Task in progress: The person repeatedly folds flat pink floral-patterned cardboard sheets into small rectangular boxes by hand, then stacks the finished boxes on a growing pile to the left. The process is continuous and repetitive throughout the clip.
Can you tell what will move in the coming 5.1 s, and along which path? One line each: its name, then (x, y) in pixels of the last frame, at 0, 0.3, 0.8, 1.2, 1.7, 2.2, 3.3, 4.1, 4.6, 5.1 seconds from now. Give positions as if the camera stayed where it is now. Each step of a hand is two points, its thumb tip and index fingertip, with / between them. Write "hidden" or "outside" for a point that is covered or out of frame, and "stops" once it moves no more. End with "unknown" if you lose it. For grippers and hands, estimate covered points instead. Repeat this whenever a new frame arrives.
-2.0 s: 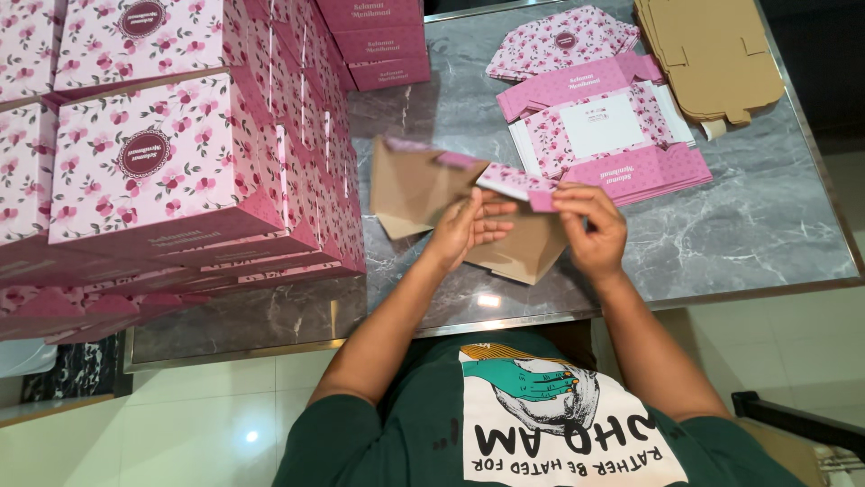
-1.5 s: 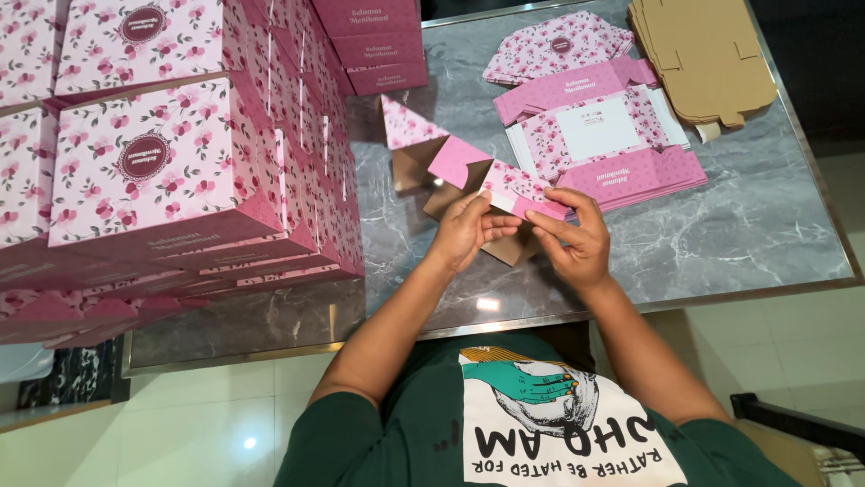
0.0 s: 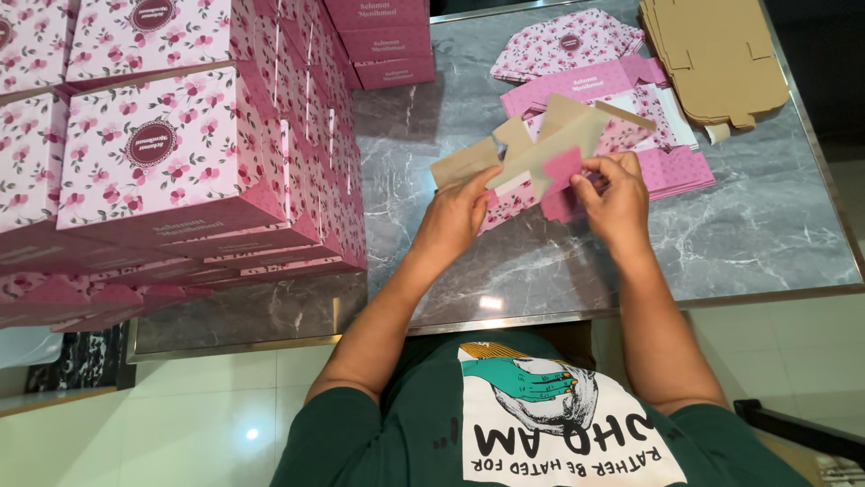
pink floral cardboard box: (538, 165) (536, 162) (526, 160) (534, 133) (532, 166) (509, 166) (507, 154) (488, 223) (487, 210) (487, 208)
left hand: (487, 198)/(497, 166) (494, 196)/(497, 152) (514, 210)/(529, 165) (519, 217)/(517, 182) (443, 183)/(472, 168) (472, 191)/(493, 185) (504, 212)/(514, 192) (456, 238)/(434, 185) (459, 214)/(441, 190) (449, 210)/(450, 205)
right hand: (573, 175)/(587, 159) (554, 182)/(559, 174) (543, 199)/(543, 190) (542, 202)/(540, 183) (529, 223)/(565, 185) (550, 202)/(541, 174) (527, 178)/(527, 171) (531, 223)/(533, 194) (530, 220)/(544, 183) (517, 218)/(539, 178)

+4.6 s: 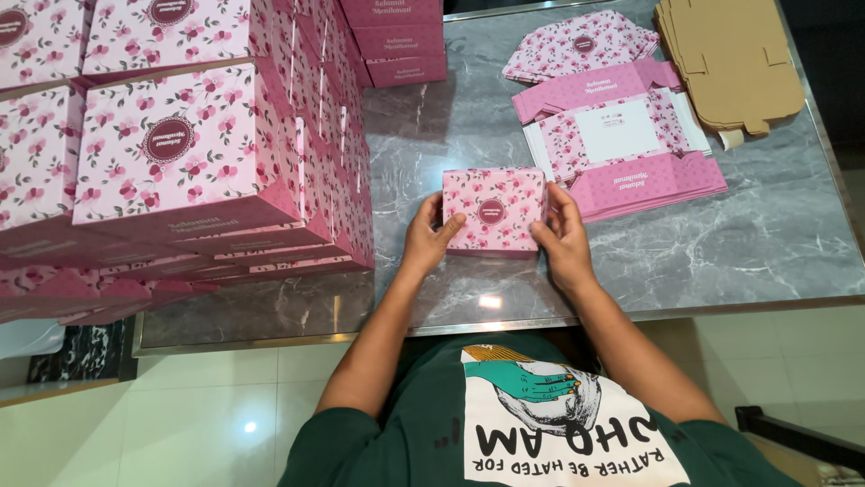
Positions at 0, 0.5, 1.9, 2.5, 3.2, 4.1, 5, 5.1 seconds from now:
pink floral cardboard box: (493, 211) (493, 209) (485, 196) (489, 196) (476, 215) outside outside outside
left hand: (464, 215)/(447, 190) (455, 211)/(456, 206) (458, 228)/(435, 167) (457, 215)/(437, 166) (433, 192)/(438, 172) (410, 21)/(388, 1) (425, 21)/(400, 0) (451, 50)/(422, 30)
right hand: (536, 222)/(550, 184) (523, 220)/(546, 180) (530, 213)/(530, 194) (525, 214)/(527, 192) (512, 234)/(532, 178) outside outside (541, 19)/(540, 7)

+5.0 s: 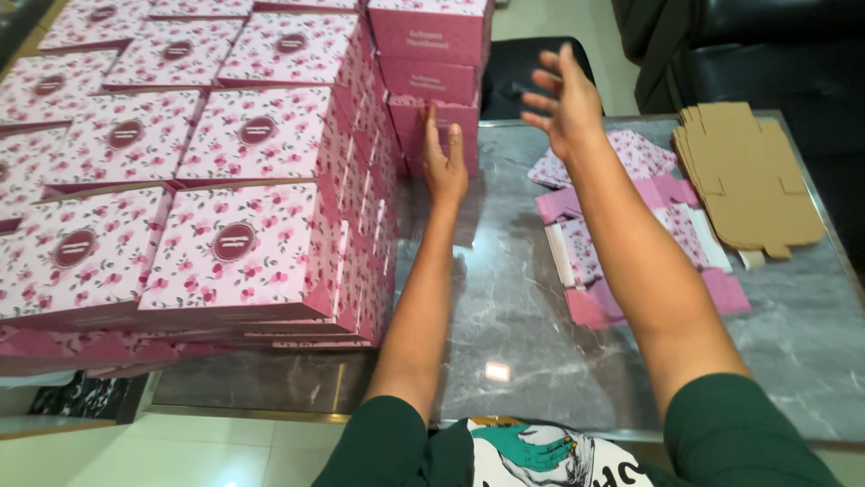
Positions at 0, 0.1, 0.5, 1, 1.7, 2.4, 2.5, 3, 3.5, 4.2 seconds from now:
flat pink floral cardboard sheet: (632, 227) (632, 227) (632, 227) (632, 227) (622, 233) (596, 186) (600, 195) (517, 261) (499, 267) (499, 269)
left hand: (456, 127)/(434, 104) (477, 154)/(452, 130) (551, 265)/(536, 228) (533, 303)/(530, 266) (493, 324)/(493, 293) (490, 302)/(487, 273) (484, 290)/(479, 265) (456, 287)/(457, 260) (412, 304)/(449, 277) (517, 367)/(504, 312)
right hand: (566, 54)/(544, 60) (568, 137)/(568, 123) (560, 325)/(567, 283) (585, 308)/(579, 287) (578, 298)/(597, 302) (720, 229)/(700, 215) (793, 257)/(755, 205) (608, 337)/(616, 336) (537, 375)/(563, 320) (620, 295)/(618, 286)

